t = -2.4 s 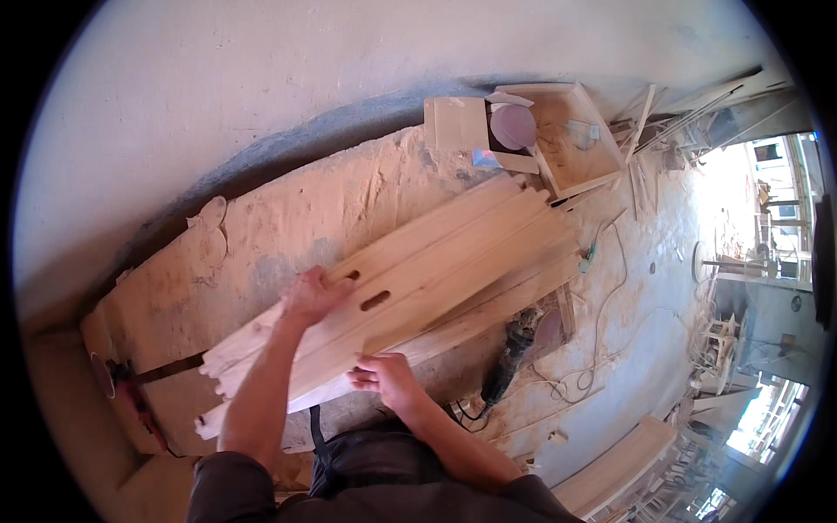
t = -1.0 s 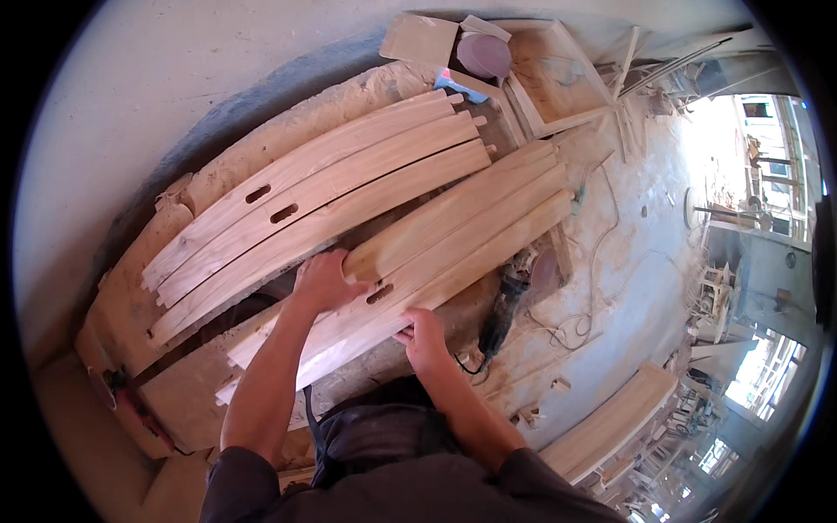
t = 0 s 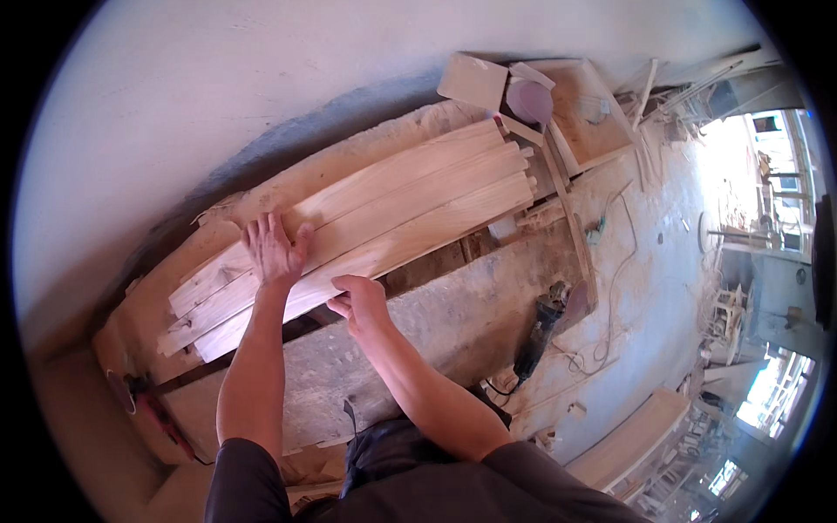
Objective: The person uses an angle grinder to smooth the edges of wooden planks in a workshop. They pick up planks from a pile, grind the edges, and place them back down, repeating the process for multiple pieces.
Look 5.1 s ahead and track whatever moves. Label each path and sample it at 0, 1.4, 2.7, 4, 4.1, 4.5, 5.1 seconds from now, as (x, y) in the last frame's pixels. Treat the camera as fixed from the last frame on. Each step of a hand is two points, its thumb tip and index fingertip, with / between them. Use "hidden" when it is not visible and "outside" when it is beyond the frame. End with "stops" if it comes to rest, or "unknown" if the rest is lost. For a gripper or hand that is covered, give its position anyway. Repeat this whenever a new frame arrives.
bundle of slotted wooden planks: (351, 229) (418, 258) hidden hidden hidden hidden hidden
left hand: (308, 224)/(281, 209) (336, 429)/(338, 409) outside outside outside outside outside
right hand: (333, 278)/(337, 281) (422, 489)/(429, 481) outside outside outside outside outside

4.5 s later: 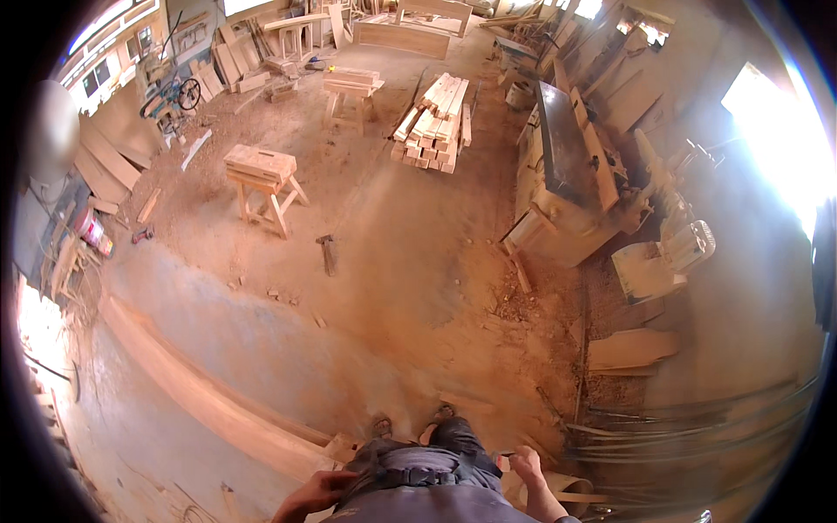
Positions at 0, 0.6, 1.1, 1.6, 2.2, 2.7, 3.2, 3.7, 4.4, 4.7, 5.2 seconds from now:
slotted wooden plank: (467, 124) (467, 124) (467, 124) (467, 124) (473, 119) (480, 112) (509, 104) (567, 118) stops
long wooden plank: hidden hidden hidden (456, 107) (456, 107) (456, 107) (456, 107) (456, 107) (463, 103) (483, 108) (529, 116)
left hand: (353, 495)/(362, 477) (368, 337)/(366, 329) (398, 267)/(395, 263) (469, 169)/(461, 168) (476, 155)/(460, 150) (488, 145)/(476, 147) (526, 142)/(511, 144) (475, 121)/(464, 112) (464, 131)/(454, 123) (484, 121)/(474, 127) (539, 130)/(530, 130)
right hand: (512, 460)/(513, 461) (519, 444)/(521, 446) (519, 322)/(518, 324) (533, 228)/(533, 232) (528, 178)/(529, 181) (483, 139)/(482, 145) (506, 130)/(510, 134) (567, 153)/(577, 145) (451, 124)/(452, 129) (487, 128)/(490, 133) (535, 143)/(543, 151)

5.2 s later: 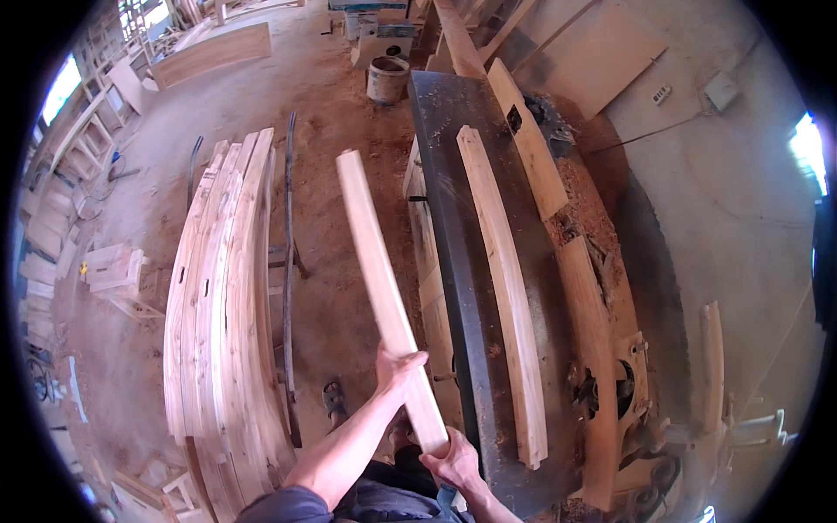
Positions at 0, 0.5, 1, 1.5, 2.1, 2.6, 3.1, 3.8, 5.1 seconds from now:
long wooden plank: (386, 294) (469, 251) (464, 227) (467, 275) stops
slotted wooden plank: (205, 288) (205, 288) (205, 288) (205, 330) (264, 311) (388, 330) (513, 271) (490, 232) (490, 232)
slotted wooden plank: (178, 281) (178, 281) (178, 281) (178, 281) (178, 281) (178, 281) (178, 281) (180, 292) (465, 284)
left hand: (424, 351)/(399, 336) (489, 334)/(471, 313) (200, 387)/(167, 379) (238, 448)/(212, 437) (311, 439)/(291, 421) (421, 351)/(406, 344) (455, 308)/(420, 287) (191, 402)/(171, 395) (501, 440)/(468, 393)
right hand: (423, 456)/(448, 427) (508, 404)/(536, 380) (507, 401)/(529, 373) (286, 426)/(285, 405) (295, 397)/(300, 384) (451, 472)/(466, 443) (532, 406)/(554, 371) (442, 393)/(447, 355) (478, 383)/(490, 341)

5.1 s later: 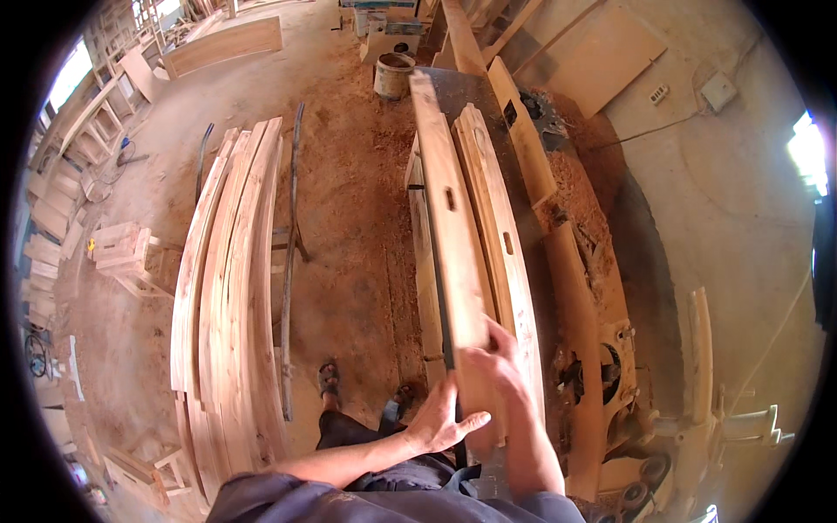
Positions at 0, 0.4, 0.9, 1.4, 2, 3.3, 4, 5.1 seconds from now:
slotted wooden plank: (458, 255) (495, 260) (494, 255) (492, 262) (495, 258) (470, 253) stops
knotty wooden plank: hidden hidden hidden hidden hidden (321, 281) (513, 258) (495, 233)
left hand: (486, 409)/(457, 361) (502, 307)/(463, 297) (521, 317)/(474, 283) (505, 314)/(467, 286) (506, 309)/(471, 292) (354, 314)/(362, 312) (450, 310)/(425, 289) (194, 384)/(177, 363)
right hand: (468, 352)/(481, 315) (539, 343)/(539, 342) (536, 322)/(544, 318) (543, 334)/(537, 339) (527, 313)/(519, 321) (424, 438)/(439, 385) (539, 424)/(557, 394) (421, 374)/(414, 343)

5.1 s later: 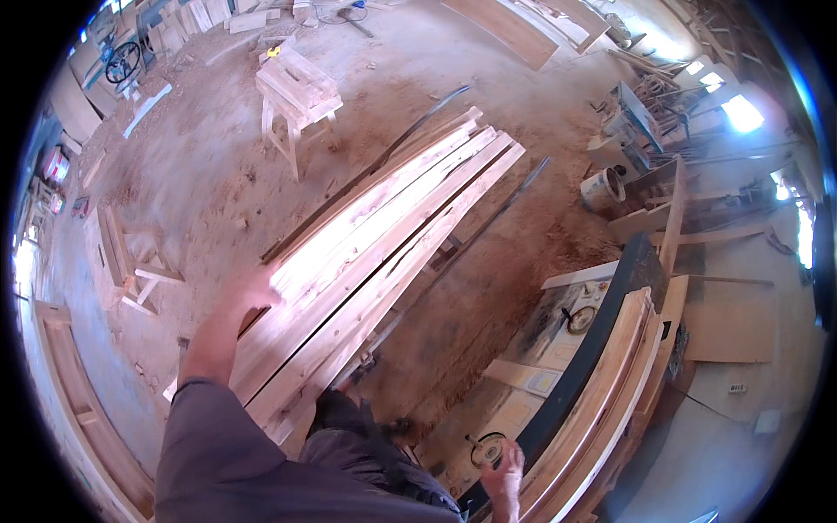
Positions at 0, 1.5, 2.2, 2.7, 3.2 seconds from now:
knotty wooden plank: (621, 416) (621, 416) (621, 416) (548, 520) (547, 498)
long wooden plank: (366, 209) (451, 375) (563, 449) (514, 492) (514, 492)
left hand: (273, 295)/(271, 257) (471, 372)/(469, 371) (594, 436)/(605, 417) (604, 441)/(591, 446) (575, 465)/(568, 456)
right hand: (488, 465)/(504, 444) (454, 516)/(486, 484) outside (509, 481)/(507, 506) (498, 432)/(497, 423)

